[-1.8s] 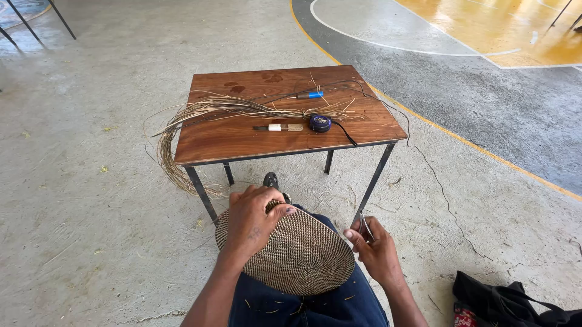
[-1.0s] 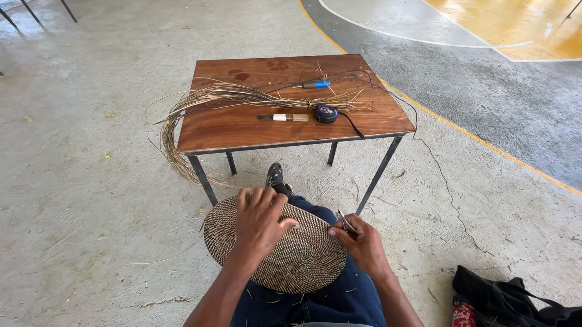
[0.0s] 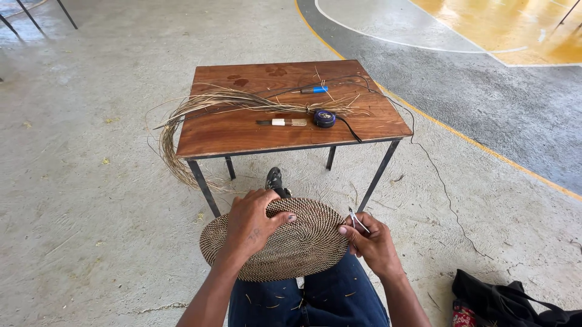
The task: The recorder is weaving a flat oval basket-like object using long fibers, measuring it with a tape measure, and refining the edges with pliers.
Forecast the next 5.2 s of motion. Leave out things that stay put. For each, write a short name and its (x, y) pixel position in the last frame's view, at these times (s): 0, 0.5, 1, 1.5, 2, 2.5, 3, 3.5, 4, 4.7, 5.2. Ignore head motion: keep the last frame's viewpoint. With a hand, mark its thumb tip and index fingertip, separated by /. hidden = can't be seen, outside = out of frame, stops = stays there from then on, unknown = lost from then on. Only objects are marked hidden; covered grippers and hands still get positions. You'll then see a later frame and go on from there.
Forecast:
oval woven mat: (275, 240) (275, 243) (278, 248) (277, 248) (277, 247) (276, 245) (275, 244) (280, 235) (291, 228) (300, 213) (300, 217)
small metal pliers: (356, 221) (350, 236) (342, 247) (341, 244) (341, 245) (338, 246) (343, 243) (368, 234) (372, 221) (364, 231) (369, 232)
left hand: (295, 219)/(282, 204) (317, 222)/(320, 208) (325, 221)/(327, 217) (323, 222)/(324, 218) (327, 223)/(325, 217) (326, 220)/(321, 216) (323, 214)/(317, 211) (316, 205)/(305, 196) (300, 181)/(287, 182) (261, 168)/(262, 170) (263, 187)/(267, 179)
right hand: (341, 228)/(344, 229) (343, 239)/(339, 239) (333, 251)/(332, 255) (333, 243)/(329, 250) (334, 238)/(327, 248) (334, 241)/(330, 252) (341, 238)/(334, 245) (358, 233)/(352, 233) (355, 223)/(354, 226) (349, 234)/(350, 242) (353, 234)/(354, 241)

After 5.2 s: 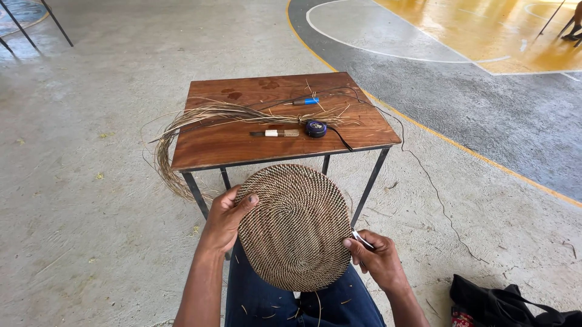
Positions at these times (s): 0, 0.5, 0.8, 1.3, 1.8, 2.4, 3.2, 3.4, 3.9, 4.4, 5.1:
oval woven mat: (294, 227) (288, 211) (286, 211) (285, 212) (298, 246) (335, 214) (331, 227) (327, 234) (322, 244) (303, 239) (274, 261)
small metal pliers: (362, 240) (376, 226) (372, 227) (370, 229) (356, 238) (390, 224) (387, 226) (385, 229) (382, 235) (396, 230) (339, 257)
left hand: (256, 199)/(260, 190) (226, 189)/(233, 187) (224, 192)/(229, 190) (221, 194)/(227, 191) (260, 200)/(257, 194) (309, 240)/(303, 229) (298, 248)/(296, 257) (293, 237)/(291, 248) (279, 219)/(284, 230) (274, 217)/(275, 224) (321, 233)/(317, 234)
right hand: (347, 242)/(348, 249) (368, 224)/(359, 228) (361, 226)/(356, 231) (358, 229)/(354, 231) (346, 237)/(342, 239) (382, 222)/(374, 219) (379, 227)/(369, 224) (377, 231)/(369, 234) (374, 237)/(364, 236) (401, 226)/(387, 226) (335, 255)/(329, 264)

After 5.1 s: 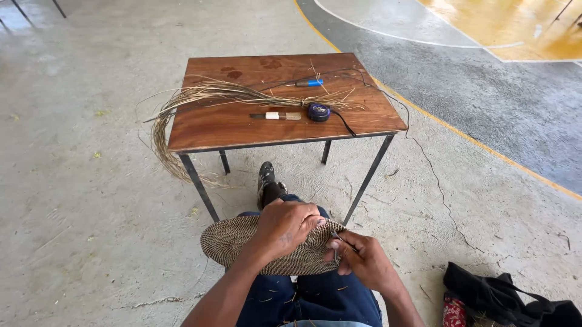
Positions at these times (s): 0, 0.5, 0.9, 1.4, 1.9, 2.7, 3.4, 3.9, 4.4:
oval woven mat: (274, 244) (276, 243) (276, 243) (276, 241) (275, 242) (293, 236) (294, 211) (305, 206) (318, 197)
small metal pliers: (339, 243) (340, 242) (343, 240) (337, 248) (344, 237) (343, 243) (342, 248) (363, 233) (366, 230)
left hand: (323, 218)/(318, 219) (321, 217)/(317, 221) (320, 215)/(315, 220) (313, 210)/(310, 214) (313, 209)/(309, 213) (305, 199)/(307, 200) (260, 164)/(265, 170) (266, 182)/(271, 173) (272, 227)/(280, 216)
right hand: (336, 241)/(329, 249) (334, 241)/(329, 250) (333, 240)/(336, 255) (329, 253)/(329, 258) (335, 236)/(335, 250) (343, 248)/(341, 247) (349, 237)/(344, 249) (353, 227)/(354, 236) (362, 220)/(364, 231)

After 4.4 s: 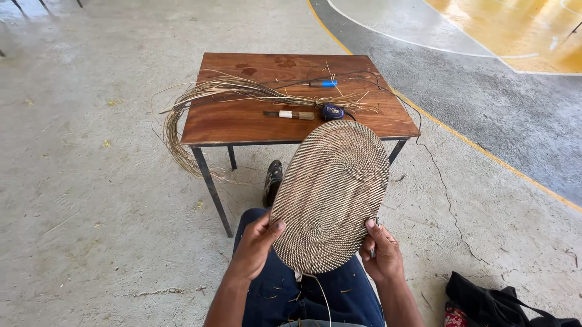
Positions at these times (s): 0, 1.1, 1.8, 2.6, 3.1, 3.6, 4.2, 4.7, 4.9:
oval woven mat: (329, 196) (337, 195) (338, 191) (335, 195) (320, 207) (337, 180) (335, 192) (352, 215) (352, 211)
small metal pliers: (375, 233) (371, 243) (370, 244) (381, 230) (361, 221) (393, 207) (324, 254) (317, 255) (319, 254)
left hand: (283, 222)/(291, 212) (296, 222)/(301, 203) (305, 228)/(307, 211) (306, 234)/(318, 211) (317, 248)/(328, 230) (306, 283)/(282, 249) (286, 206)/(287, 210) (299, 205)/(309, 196) (301, 208)/(310, 202)
right hand: (371, 222)/(373, 233) (372, 225)/(370, 234) (373, 223)/(370, 233) (392, 221)/(378, 225) (346, 216)/(349, 230) (383, 206)/(378, 212) (321, 253)/(312, 255) (315, 254)/(308, 264) (315, 250)/(308, 261)

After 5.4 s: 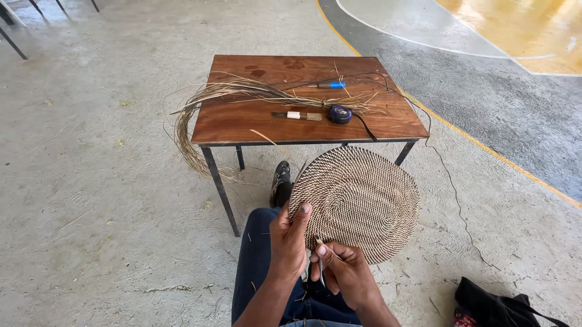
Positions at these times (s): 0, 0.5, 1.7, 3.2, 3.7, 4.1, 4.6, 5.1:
oval woven mat: (355, 204) (354, 202) (355, 205) (355, 212) (356, 215) (364, 221) (362, 221) (357, 221)
small metal pliers: (322, 254) (320, 257) (321, 265) (323, 259) (334, 250) (321, 253) stops
left hand: (304, 205)/(314, 209) (301, 207)/(310, 208) (297, 207)/(305, 207) (303, 211)/(311, 207) (299, 213)/(308, 215) (298, 215)/(313, 212) (300, 220)/(315, 216) (299, 221)/(310, 232)
right hand: (323, 244)/(313, 260) (322, 246)/(311, 262) (319, 256)/(311, 268) (319, 251)/(314, 264) (335, 241)/(323, 255) (323, 246)/(311, 256) (324, 240)/(311, 255) (324, 240)/(311, 257)

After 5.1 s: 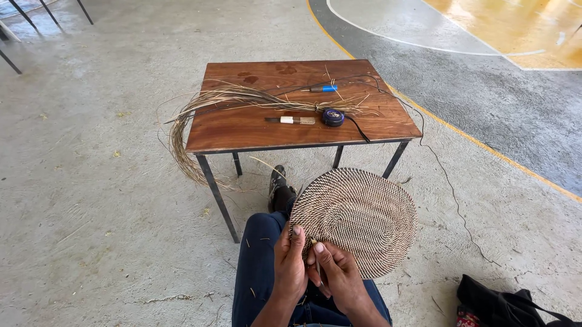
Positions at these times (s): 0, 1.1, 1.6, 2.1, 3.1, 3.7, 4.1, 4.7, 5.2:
oval woven mat: (353, 223) (357, 230) (360, 234) (360, 238) (361, 239) (360, 236) (360, 237) (357, 233) (361, 238)
small metal pliers: (316, 255) (328, 246) stops
left hand: (296, 226)/(306, 236) (300, 230)/(313, 234) (304, 233)/(317, 240) (305, 237)/(319, 242) (306, 239)/(322, 241) (300, 235)/(314, 238) (301, 238)/(314, 242) (301, 239)/(316, 239) (303, 240)/(318, 239)
right hand: (321, 244)/(309, 262) (333, 233)/(321, 250) (325, 235)/(313, 247) (325, 235)/(314, 248) (329, 233)/(316, 247) (328, 237)/(316, 248) (329, 235)/(315, 248) (334, 234)/(320, 247) (329, 236)/(319, 252)

